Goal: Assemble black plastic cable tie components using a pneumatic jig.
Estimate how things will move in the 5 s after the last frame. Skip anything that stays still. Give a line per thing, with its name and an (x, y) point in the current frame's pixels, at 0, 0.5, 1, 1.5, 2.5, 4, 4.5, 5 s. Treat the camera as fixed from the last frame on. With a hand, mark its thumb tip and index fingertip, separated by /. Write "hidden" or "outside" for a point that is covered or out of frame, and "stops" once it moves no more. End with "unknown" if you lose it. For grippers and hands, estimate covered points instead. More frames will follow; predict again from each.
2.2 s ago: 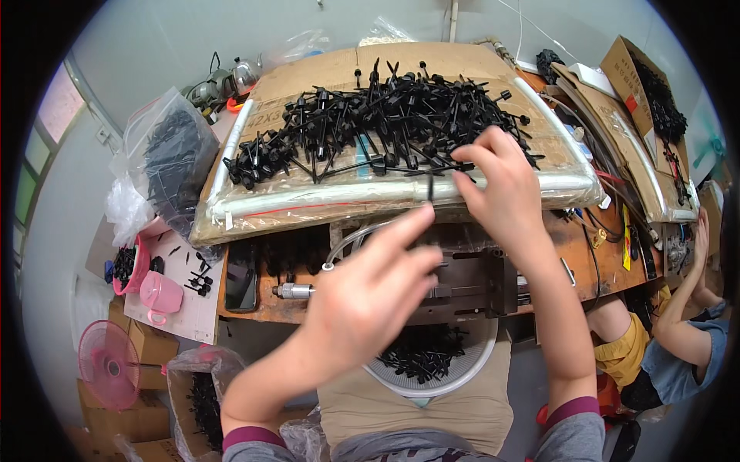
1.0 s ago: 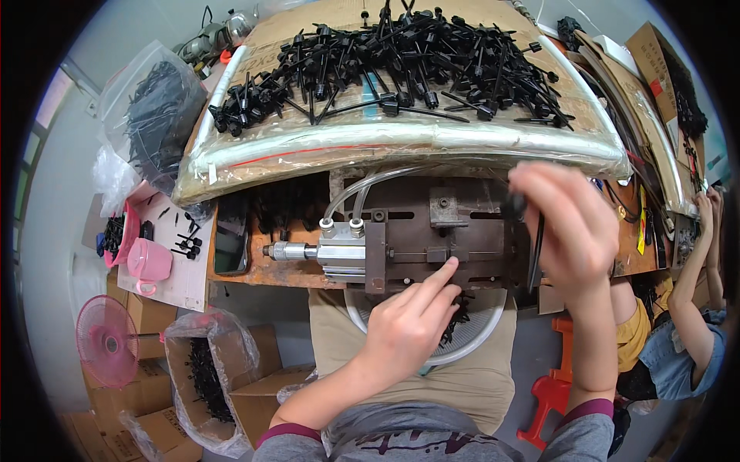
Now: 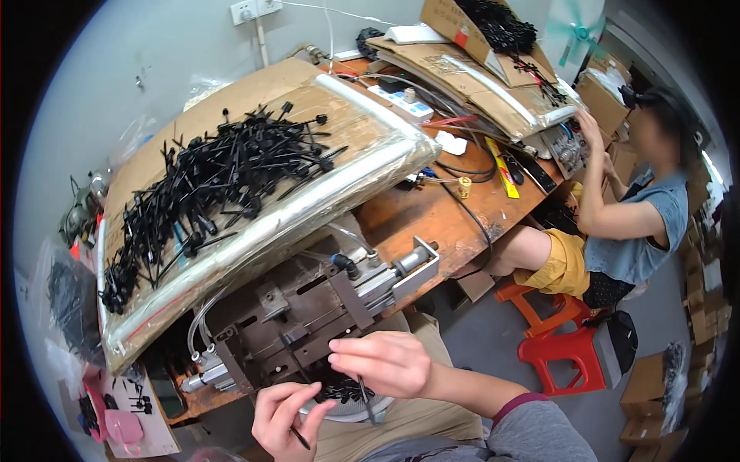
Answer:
black plastic cable tie part: (306, 378) (288, 333) (286, 329) (285, 330) hidden hidden hidden hidden
black plastic cable tie part: (365, 398) (376, 357) (358, 356) (368, 352) (338, 362) (294, 345) hidden hidden
black plastic cable tie part: (299, 438) (320, 398) (317, 390) (311, 389) (345, 453) (336, 390) (351, 389) (356, 393)
left hand: (334, 401)/(311, 386) (321, 374)/(308, 368) (320, 371)/(308, 365) (318, 373)/(305, 365) (347, 415)/(339, 402) (341, 401)/(327, 374) (364, 429)/(352, 407) (366, 431)/(359, 416)
right hand: (350, 364)/(338, 353) (352, 371)/(345, 352) (353, 374)/(342, 361) (367, 370)/(352, 359) (339, 381)/(335, 381) (347, 383)/(342, 370) (356, 361)/(347, 360) (356, 364)/(343, 367)

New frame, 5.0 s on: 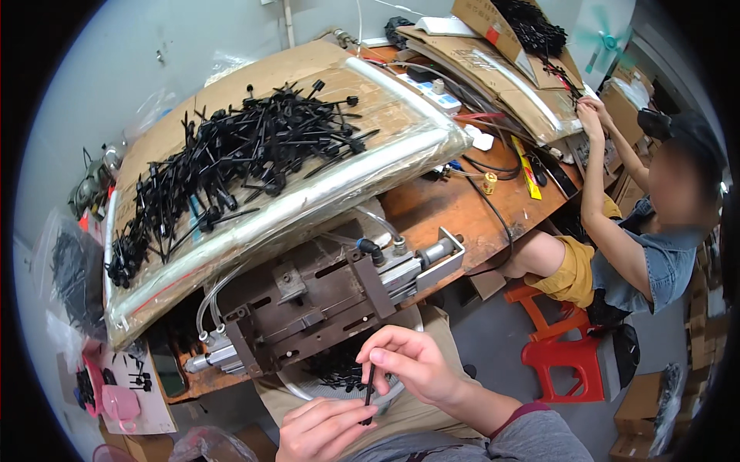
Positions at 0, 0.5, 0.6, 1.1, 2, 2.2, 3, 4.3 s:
black plastic cable tie part: (370, 385) (368, 389) (368, 389) (372, 381) (307, 315) (309, 309) (298, 312) hidden
left hand: (375, 424)/(370, 408) (373, 425)/(368, 411) (373, 425)/(368, 411) (373, 423)/(372, 408) (339, 369)/(329, 357) (339, 364)/(330, 351) (322, 361)/(314, 351) (382, 411)/(379, 394)
right hand: (374, 354)/(359, 357) (372, 356)/(356, 361) (371, 356)/(355, 361) (372, 363)/(360, 361) (376, 365)/(367, 356) (376, 366)/(367, 356) (359, 372)/(352, 364) (456, 439)/(467, 423)

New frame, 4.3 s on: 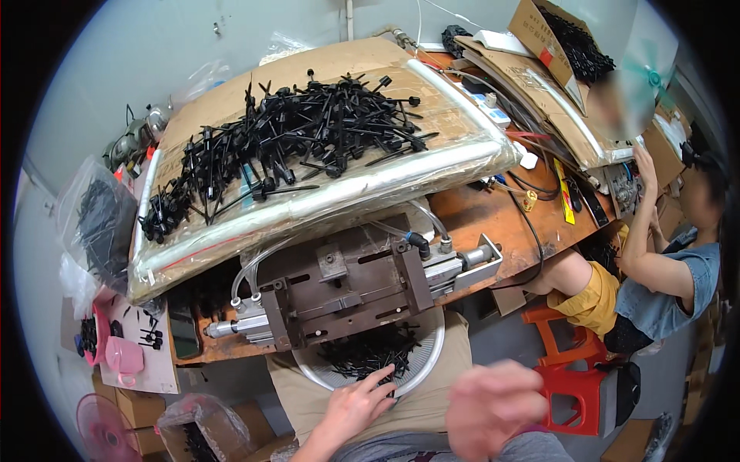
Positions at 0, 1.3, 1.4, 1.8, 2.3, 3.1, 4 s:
left hand: (395, 404)/(396, 386) (393, 402)/(400, 373) (392, 399)/(398, 372) (321, 323)/(298, 295) (265, 195)/(242, 168) (246, 196)/(243, 189) (237, 204)/(240, 193)
right hand: (482, 428)/(497, 412) (400, 401)/(420, 389) (404, 394)/(419, 380) (394, 391)/(398, 373) (390, 401)/(389, 390) (394, 397)/(394, 384) (684, 192)/(679, 177)

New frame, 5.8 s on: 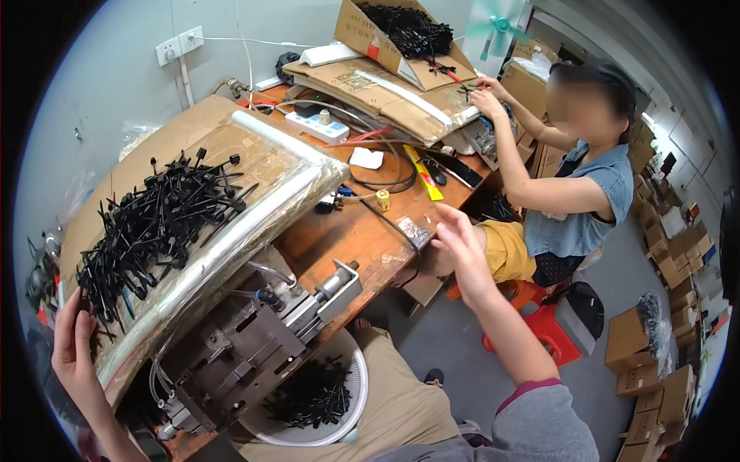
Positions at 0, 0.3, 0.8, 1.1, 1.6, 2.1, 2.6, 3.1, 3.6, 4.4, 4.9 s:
black plastic cable tie part: hidden hidden (231, 375) (238, 374) (240, 369) (241, 361) (243, 362) (250, 369) hidden hidden hidden
black plastic cable tie part: hidden hidden (252, 445) (206, 440) (204, 418) (217, 398) (227, 392) (229, 392) (245, 362) (243, 362) hidden
left hand: (84, 319)/(80, 294) (120, 362)/(116, 332) (234, 425)/(232, 408) (212, 435)/(216, 421) (225, 436)/(197, 414) (254, 433)/(231, 424) (270, 429)/(241, 413) (272, 425)/(245, 410) (283, 400)/(270, 390) (279, 404)/(267, 394) (301, 427)/(289, 417)
right hand: (447, 222)/(443, 205) (319, 388)/(302, 357) (258, 424)/(237, 400) (271, 420)/(250, 404) (286, 408)/(265, 397) (289, 399)/(263, 388) (288, 401)/(267, 388) (298, 412)/(280, 403) (332, 442)/(321, 433) outside outside

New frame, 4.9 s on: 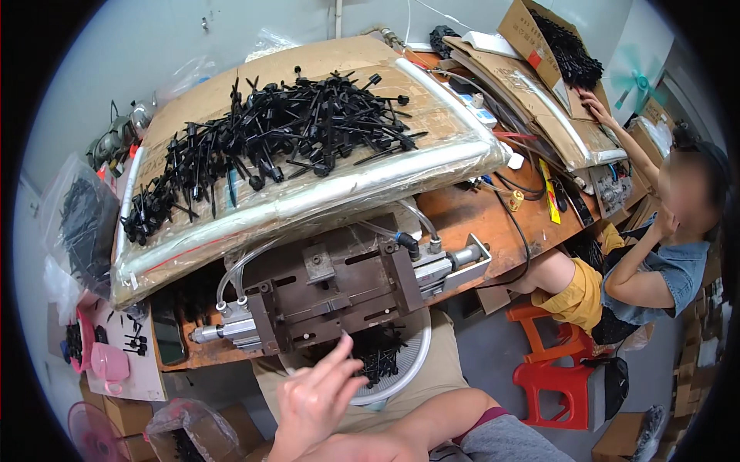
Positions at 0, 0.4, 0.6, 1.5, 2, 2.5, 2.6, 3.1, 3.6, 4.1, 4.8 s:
black plastic cable tie part: hidden hidden hidden (325, 162) (334, 218) (116, 255) (112, 252) hidden hidden hidden hidden
black plastic cable tie part: hidden hidden hidden hidden hidden hidden hidden (317, 163) (328, 156) (328, 161) (260, 227)
left hand: (360, 383)/(355, 369) (385, 412)/(383, 399) (388, 410)/(388, 390) (380, 397)/(378, 376) (311, 346)/(299, 318) (112, 243)/(115, 247) (109, 231)/(109, 241) (140, 201)/(137, 191) (317, 164)/(323, 149) (320, 156)/(320, 151) (295, 282)/(285, 248)
right hand: outside outside outside (324, 167)/(333, 161) (307, 224)/(313, 220) (307, 365)/(299, 358) (314, 390)/(306, 385) outside outside (401, 422)/(402, 419) (329, 146)/(303, 138)

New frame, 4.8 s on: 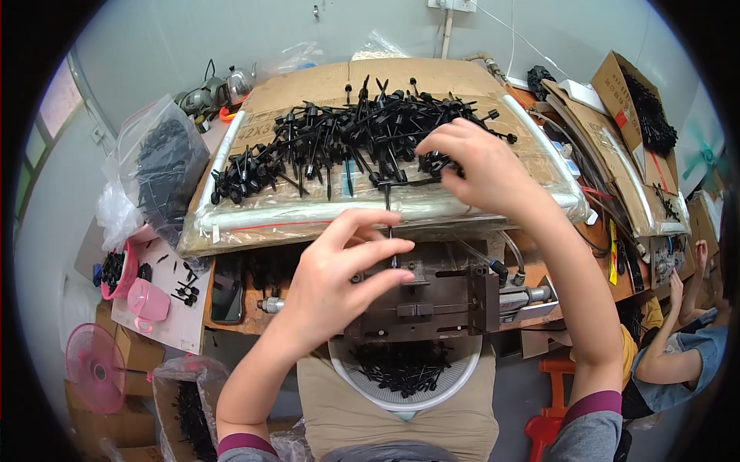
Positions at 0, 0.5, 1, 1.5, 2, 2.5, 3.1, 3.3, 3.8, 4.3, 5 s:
black plastic cable tie part: (390, 222) (414, 302) (415, 299) (417, 299) hidden hidden hidden hidden hidden hidden hidden
black plastic cable tie part: hidden (398, 176) (404, 172) (457, 220) (440, 344) (438, 340) (441, 347) (440, 349) (417, 303) (417, 298) hidden
black plastic cable tie part: hidden hidden (421, 169) (527, 180) (499, 288) (482, 312) (484, 327) (481, 328) (499, 336) (466, 350) (430, 355)
left hand: (405, 280)/(406, 246) (419, 359)/(416, 342) (421, 353)/(420, 337) (421, 354)/(419, 337) (425, 386)/(430, 354) (420, 397)/(425, 375) (418, 399)/(422, 380) (421, 402)/(424, 383) (417, 359)/(419, 342) (419, 354)/(420, 339) (429, 392)/(430, 365)
right hand: (453, 167)/(432, 152) (432, 180)/(418, 173) (433, 170)/(415, 156) (497, 186)/(483, 181) (465, 302)/(454, 298) (448, 321)/(434, 322) (450, 334)/(447, 337) (448, 335)/(443, 338) (468, 343)/(468, 314) (451, 372)/(464, 349) (428, 391)/(433, 376)

